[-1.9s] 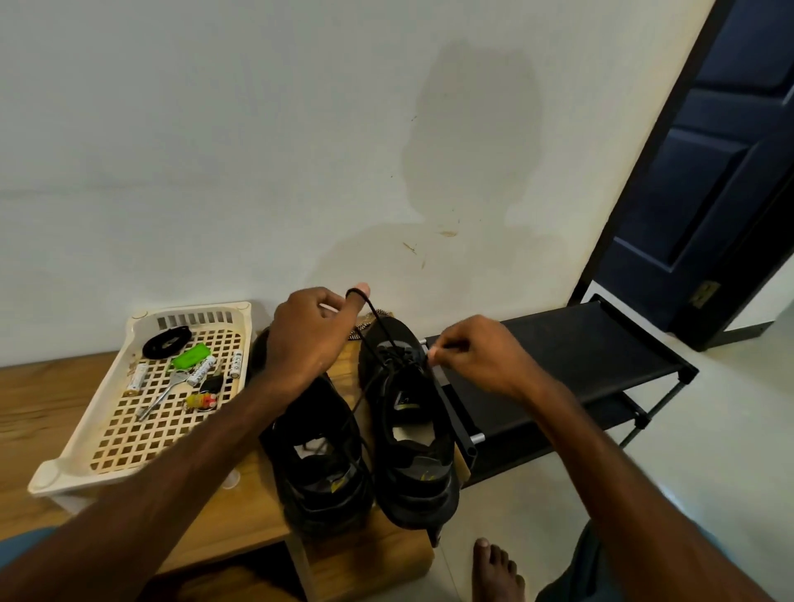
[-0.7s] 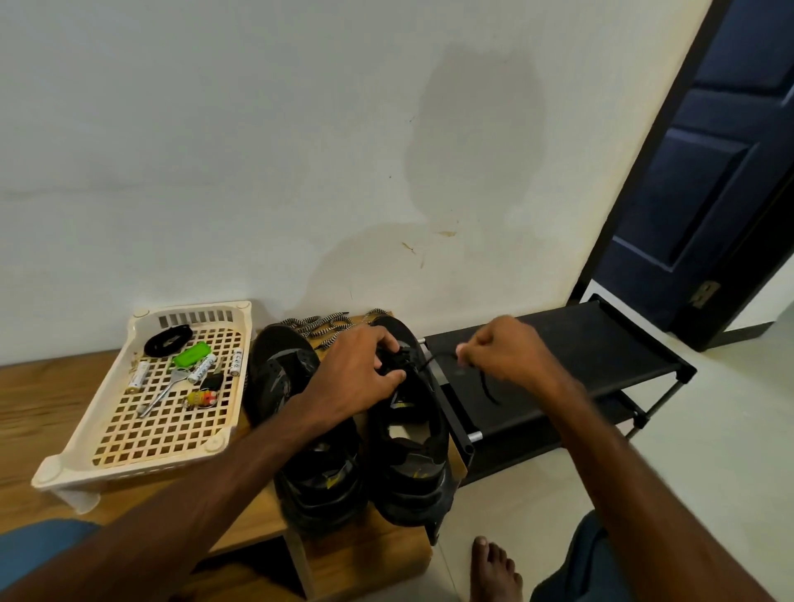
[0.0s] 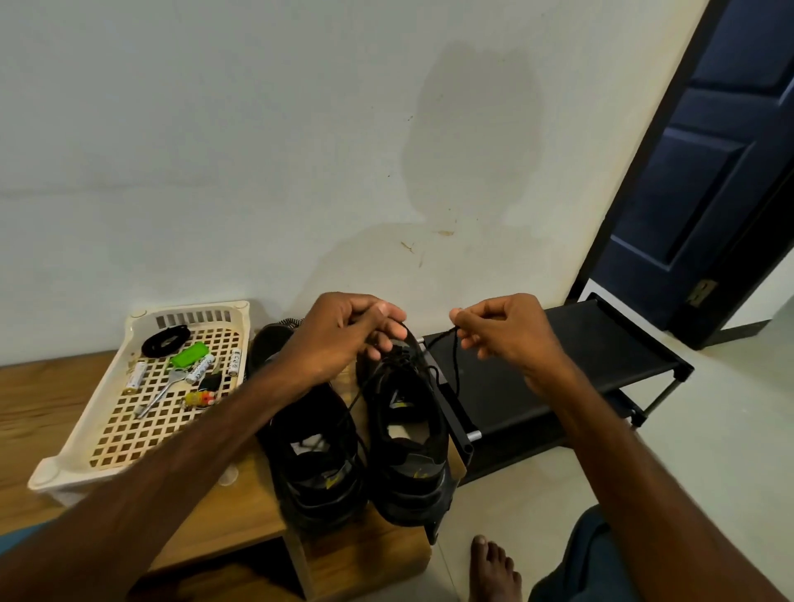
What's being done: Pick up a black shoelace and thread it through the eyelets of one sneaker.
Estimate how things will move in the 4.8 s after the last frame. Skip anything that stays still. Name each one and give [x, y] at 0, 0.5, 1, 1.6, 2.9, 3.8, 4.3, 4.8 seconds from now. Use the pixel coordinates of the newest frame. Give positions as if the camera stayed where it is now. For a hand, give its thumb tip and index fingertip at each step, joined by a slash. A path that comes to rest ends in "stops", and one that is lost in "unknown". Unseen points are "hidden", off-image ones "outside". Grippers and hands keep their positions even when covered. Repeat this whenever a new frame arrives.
black shoelace: [428, 346] [429, 337] [416, 354] [440, 369] [390, 375] [388, 373] [403, 345] [350, 338]
left hand: [383, 308]/[400, 315] [395, 328]/[406, 326] [389, 340]/[390, 344] [402, 379]/[385, 375] [387, 376]/[383, 377] [367, 369]/[378, 380] [372, 351]/[367, 350] [317, 273]/[325, 285]
right hand: [455, 311]/[459, 324] [448, 299]/[449, 308] [417, 326]/[425, 320] [423, 335]/[430, 334] [398, 373]/[393, 375] [399, 384]/[393, 371] [427, 328]/[417, 325] [408, 386]/[405, 361]

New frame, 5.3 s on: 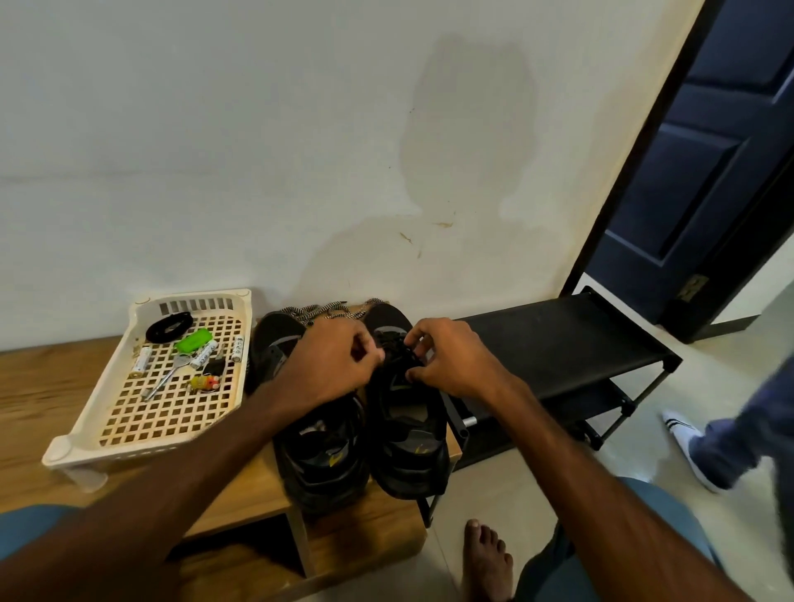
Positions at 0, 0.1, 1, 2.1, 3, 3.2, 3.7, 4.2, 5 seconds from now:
black shoelace: [392, 355] [392, 355] [358, 313] [380, 322] [407, 348] [408, 351] [413, 361] [417, 360] [424, 359]
left hand: [382, 346]/[377, 356] [377, 359]/[378, 352] [359, 284]/[344, 254] [337, 292]/[342, 301] [407, 343]/[411, 334] [402, 342]/[408, 338] [412, 357]/[411, 355] [410, 359]/[422, 347] [420, 367]/[412, 345]
right hand: [407, 373]/[406, 339] [407, 374]/[407, 340] [396, 320]/[378, 333] [431, 335]/[419, 334] [416, 341]/[413, 346] [408, 368]/[421, 358] [413, 358]/[428, 361] [424, 360]/[428, 362] [434, 357]/[431, 359]

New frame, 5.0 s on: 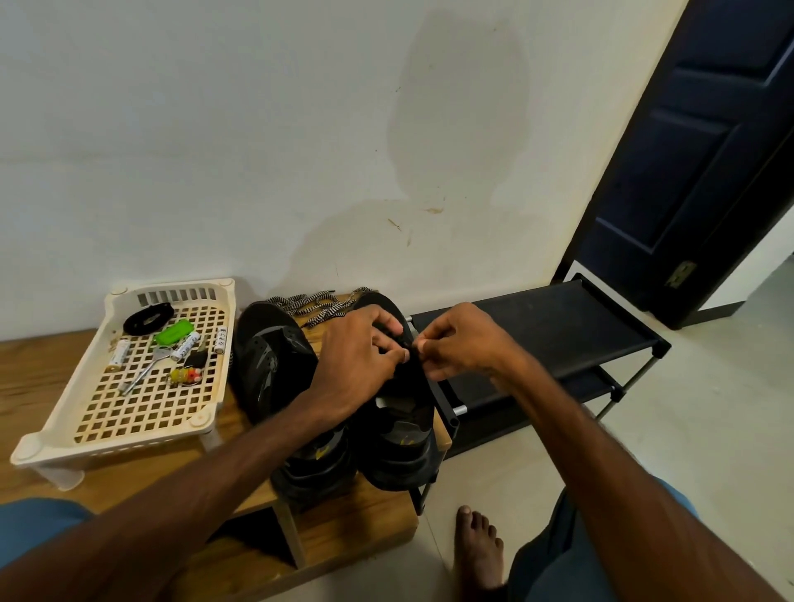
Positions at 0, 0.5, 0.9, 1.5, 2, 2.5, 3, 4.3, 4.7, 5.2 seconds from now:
black shoelace: [412, 348] [412, 338] [379, 323] [400, 341] [422, 339] [384, 283] [372, 300] [400, 325] [392, 330] [399, 334]
left hand: [409, 356]/[400, 334] [395, 363]/[395, 343] [356, 283]/[355, 273] [383, 337]/[384, 331] [388, 343]/[378, 327] [398, 368]/[413, 323] [360, 306]/[368, 303] [382, 322]/[388, 309] [385, 318]/[381, 321] [388, 319]/[387, 324]
right hand: [423, 345]/[420, 348] [444, 290]/[433, 299] [416, 354]/[422, 364] [417, 354]/[422, 365] [429, 305]/[429, 322] [374, 256]/[351, 266] [382, 322]/[378, 332] [413, 327]/[419, 317] [396, 357]/[404, 344] [409, 338]/[409, 344]

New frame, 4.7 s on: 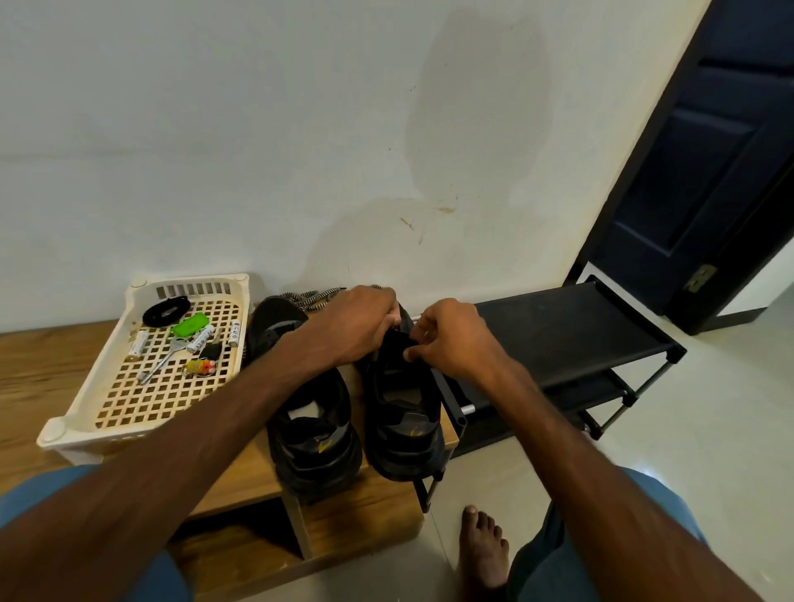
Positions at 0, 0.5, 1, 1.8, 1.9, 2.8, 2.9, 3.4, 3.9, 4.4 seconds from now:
black shoelace: [402, 328] [409, 331] [406, 328] [396, 335] [394, 333] [416, 337] [393, 332] [407, 334] [407, 344] [398, 340]
left hand: [395, 315]/[391, 318] [398, 316]/[397, 321] [399, 327]/[401, 317] [394, 325]/[391, 346] [391, 324]/[375, 342] [389, 324]/[383, 344] [390, 323]/[375, 347] [393, 320]/[383, 326] [378, 341]/[374, 340] [388, 338]/[375, 352]
right hand: [405, 354]/[413, 341] [418, 336]/[418, 342] [412, 310]/[411, 322] [398, 350]/[396, 332] [392, 342]/[391, 330] [430, 329]/[434, 334] [393, 341]/[404, 330] [416, 334]/[422, 339] [433, 348]/[440, 356] [411, 342]/[415, 348]

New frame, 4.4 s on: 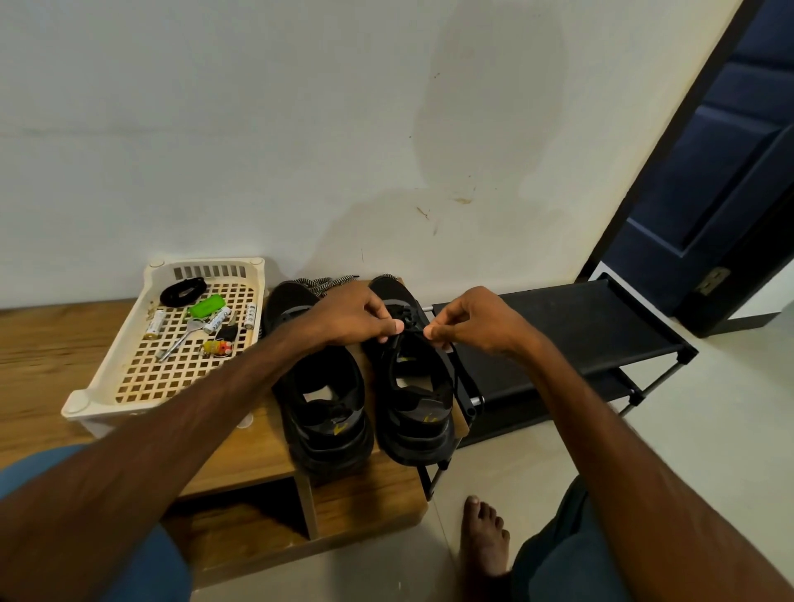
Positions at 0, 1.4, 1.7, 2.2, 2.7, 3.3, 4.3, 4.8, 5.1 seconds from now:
black shoelace: [413, 329] [412, 309] [405, 305] [467, 314] [392, 289] [412, 318] [415, 313] [417, 317] [412, 322]
left hand: [404, 326]/[390, 339] [415, 288]/[405, 293] [412, 275]/[408, 310] [398, 316]/[384, 332] [385, 224]/[392, 256] [400, 328]/[421, 310] [414, 321]/[414, 318] [419, 318]/[418, 313] [413, 319]/[404, 325]
right hand: [426, 331]/[430, 338] [423, 303]/[424, 283] [406, 307]/[409, 309] [509, 228]/[493, 248] [399, 341]/[414, 328] [421, 327]/[419, 326] [422, 301]/[420, 308] [420, 312]/[421, 316] [422, 330]/[420, 323]

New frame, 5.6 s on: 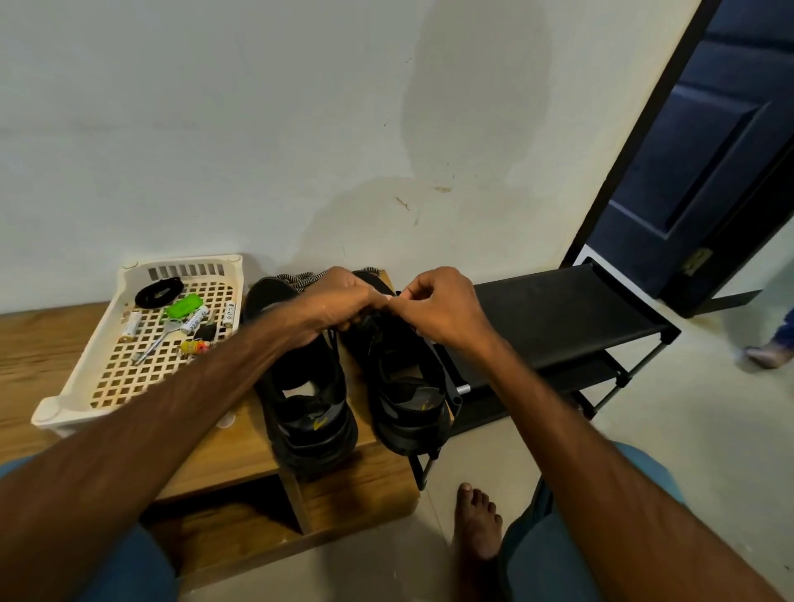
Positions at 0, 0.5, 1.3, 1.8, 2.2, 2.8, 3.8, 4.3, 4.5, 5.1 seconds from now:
black shoelace: [385, 310] [387, 314] [380, 324] [395, 313] [399, 309] [404, 313] [395, 306] [396, 315] stops
left hand: [388, 302]/[382, 315] [392, 300]/[388, 310] [394, 317]/[390, 316] [398, 320]/[391, 313] [401, 313]/[389, 314] [398, 310]/[405, 298] [384, 305]/[382, 317] [374, 305]/[384, 305] [378, 295]/[383, 296] [374, 287]/[383, 284]
right hand: [387, 297]/[400, 308] [393, 303]/[394, 308] [399, 305]/[397, 307] [404, 304]/[402, 307] [405, 306]/[401, 308] [405, 320]/[408, 314] [416, 294]/[413, 302] [414, 326]/[423, 333] [406, 338]/[418, 337] [408, 334]/[414, 325]

